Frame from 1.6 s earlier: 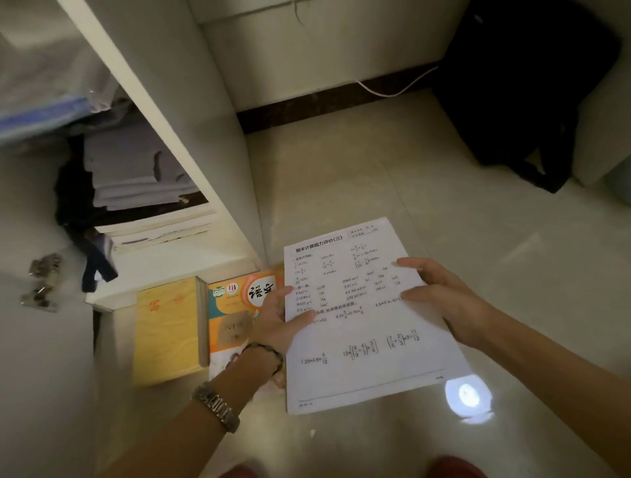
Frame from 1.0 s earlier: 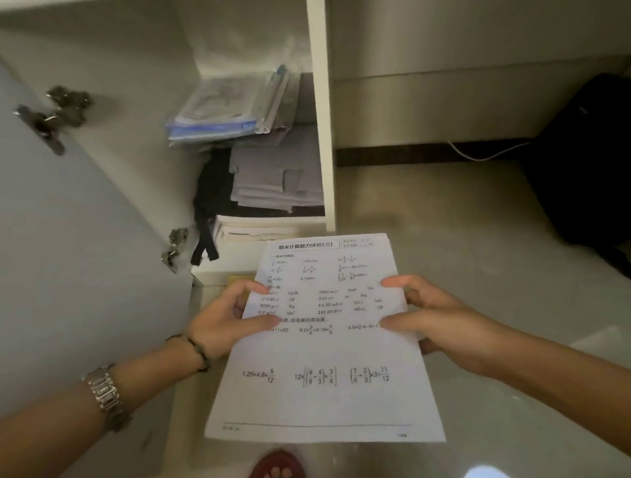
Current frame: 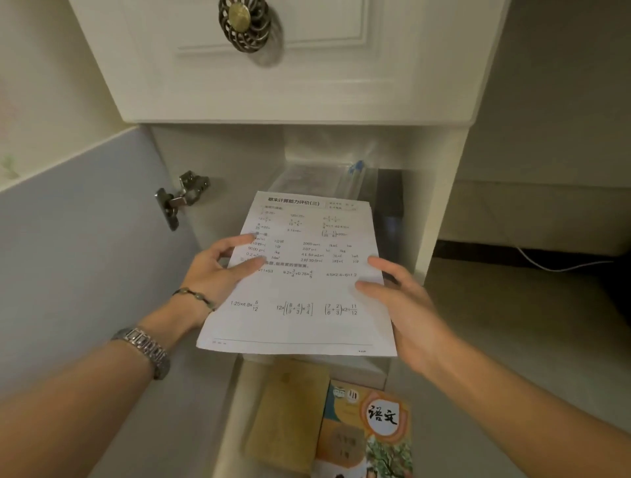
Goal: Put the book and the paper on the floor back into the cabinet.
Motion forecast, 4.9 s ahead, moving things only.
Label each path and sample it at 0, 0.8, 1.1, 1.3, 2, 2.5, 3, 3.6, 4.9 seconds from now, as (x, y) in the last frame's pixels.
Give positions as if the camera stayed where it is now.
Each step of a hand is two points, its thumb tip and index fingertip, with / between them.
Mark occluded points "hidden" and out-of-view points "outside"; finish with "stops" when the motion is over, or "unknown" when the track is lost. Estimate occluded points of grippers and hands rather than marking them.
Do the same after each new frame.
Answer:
white math worksheets: (307, 266) (302, 224) (298, 214) (297, 209) (300, 201) (306, 187) (309, 181) (305, 181) (306, 202)
left hand: (264, 260)/(257, 238) (271, 236)/(270, 214) (279, 230)/(272, 212) (291, 248)/(286, 225) (295, 248)/(295, 234) (290, 223)/(294, 210) (292, 211)/(297, 201) (290, 203)/(290, 196) (291, 281)/(296, 277)
right hand: (357, 286)/(364, 257) (334, 235)/(339, 208) (328, 223)/(338, 206) (329, 219)/(339, 205) (323, 223)/(332, 209) (341, 233)/(338, 218) (338, 230)/(335, 220) (343, 234)/(340, 225) (354, 303)/(349, 289)

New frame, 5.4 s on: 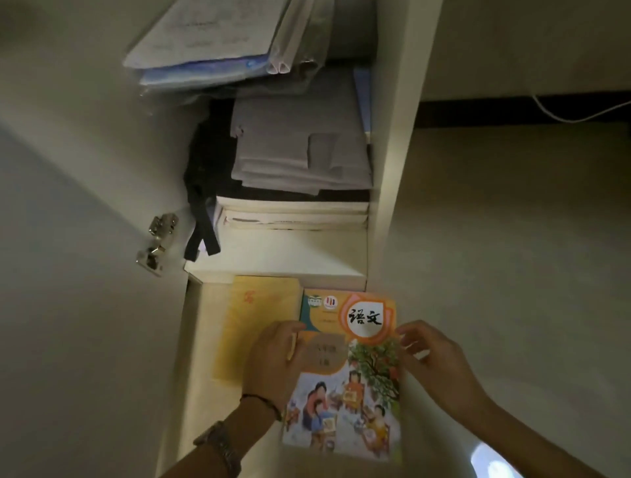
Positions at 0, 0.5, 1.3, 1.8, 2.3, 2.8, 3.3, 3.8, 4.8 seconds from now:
illustrated Chinese textbook: (345, 370) (352, 369) (353, 370) (384, 374) (388, 374) (397, 382) (362, 394) (221, 332) (178, 45)
left hand: (304, 336)/(305, 324) (331, 367)/(331, 341) (329, 367)/(332, 346) (336, 378)/(337, 345) (350, 368)/(352, 335) (351, 363)/(342, 323) (309, 363)/(284, 311) (160, 298)/(107, 237) (140, 130)/(118, 83)
right hand: (399, 352)/(393, 340) (389, 367)/(396, 345) (378, 368)/(382, 340) (414, 375)/(419, 347) (419, 376)/(425, 347) (425, 378)/(423, 346) (400, 362)/(401, 316) (290, 317)/(302, 241) (248, 72)/outside

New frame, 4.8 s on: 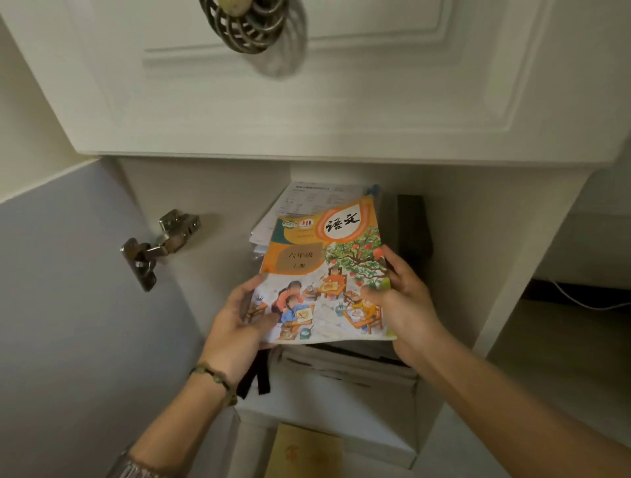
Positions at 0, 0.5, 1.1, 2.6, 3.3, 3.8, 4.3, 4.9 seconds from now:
illustrated Chinese textbook: (325, 274) (317, 252) (319, 233) (319, 200) (309, 206) stops
yellow notebook stack with wrinkled cover: (306, 455) (306, 455) (306, 455) (306, 455) (306, 455) (306, 455) (306, 455) outside
left hand: (278, 314)/(271, 279) (301, 309)/(285, 258) (298, 273)/(282, 245) (301, 224)/(304, 218) (297, 249)/(293, 248) (277, 337)/(278, 339) (283, 475)/(278, 459) outside/(272, 460)
right hand: (360, 287)/(376, 243) (330, 255)/(338, 233) (329, 272)/(343, 243) (336, 253)/(347, 232) (347, 259)/(350, 240) (344, 358)/(347, 341) (333, 465)/(344, 451) outside/(338, 468)

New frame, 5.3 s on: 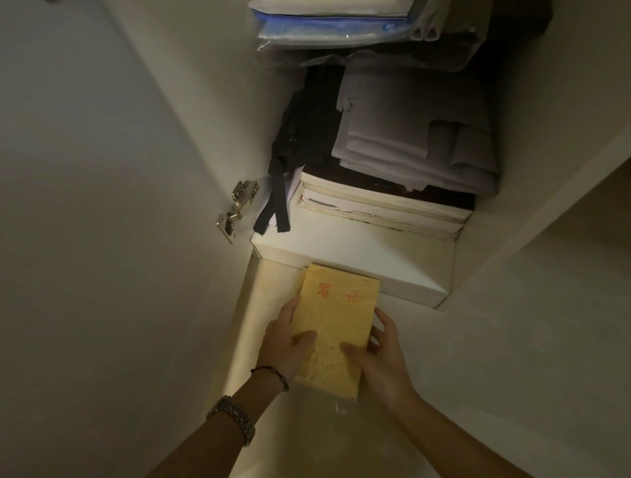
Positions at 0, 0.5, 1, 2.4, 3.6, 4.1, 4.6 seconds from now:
yellow notebook stack with wrinkled cover: (333, 330) (341, 333) (342, 334) (329, 319) (338, 70) outside outside
left hand: (312, 331)/(300, 294) (319, 337)/(309, 298) (327, 333)/(308, 297) (306, 300)/(278, 271) (277, 83)/(261, 46) outside outside
right hand: (342, 345)/(367, 305) (350, 345)/(376, 308) (356, 339)/(380, 306) (359, 313)/(373, 268) (370, 84)/outside outside (334, 25)/outside

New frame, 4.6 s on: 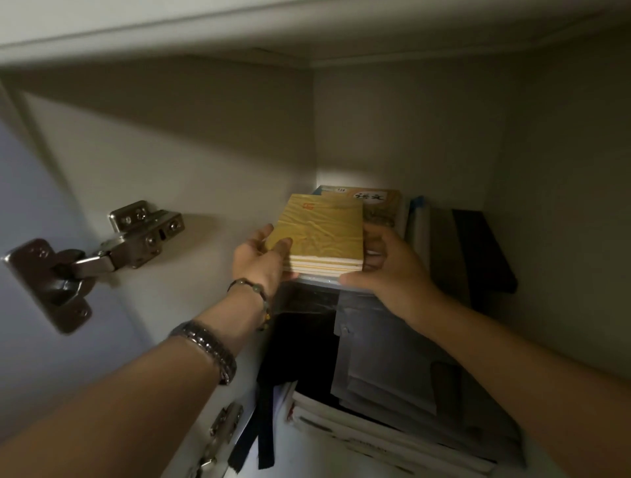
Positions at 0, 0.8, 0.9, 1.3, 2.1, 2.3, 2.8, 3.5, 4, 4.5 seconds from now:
yellow notebook stack with wrinkled cover: (320, 232) (317, 219) (320, 217) (321, 216) (322, 209) stops
left hand: (289, 238)/(275, 225) (312, 254)/(312, 220) (315, 248)/(315, 216) (308, 246)/(312, 223) (317, 249)/(315, 222) (314, 278)/(313, 255) outside outside outside outside
right hand: (336, 285)/(352, 228) (338, 270)/(351, 225) (350, 263)/(360, 225) (359, 268)/(357, 239) (353, 269)/(349, 251) (340, 294)/(333, 277) outside outside outside outside

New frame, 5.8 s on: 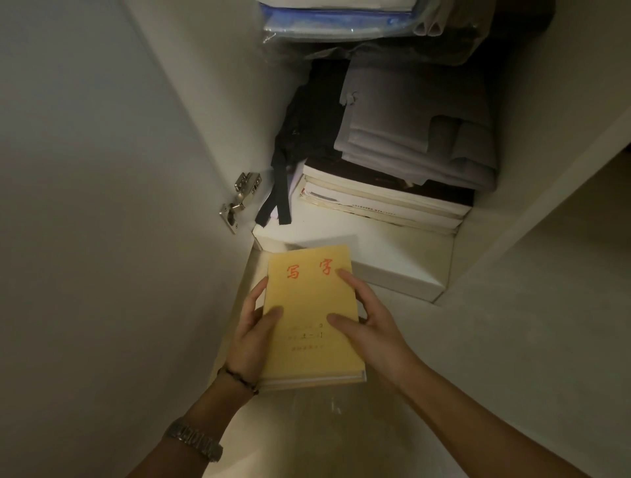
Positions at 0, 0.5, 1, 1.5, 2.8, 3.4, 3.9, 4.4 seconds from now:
yellow notebook stack with smooth cover: (312, 315) (328, 224) outside outside outside outside outside outside
left hand: (282, 307)/(274, 279) (286, 230)/(274, 193) (293, 64)/(275, 13) outside outside outside outside (296, 20)/outside
right hand: (330, 315)/(337, 270) (358, 229)/(369, 163) (393, 23)/outside outside outside outside outside outside

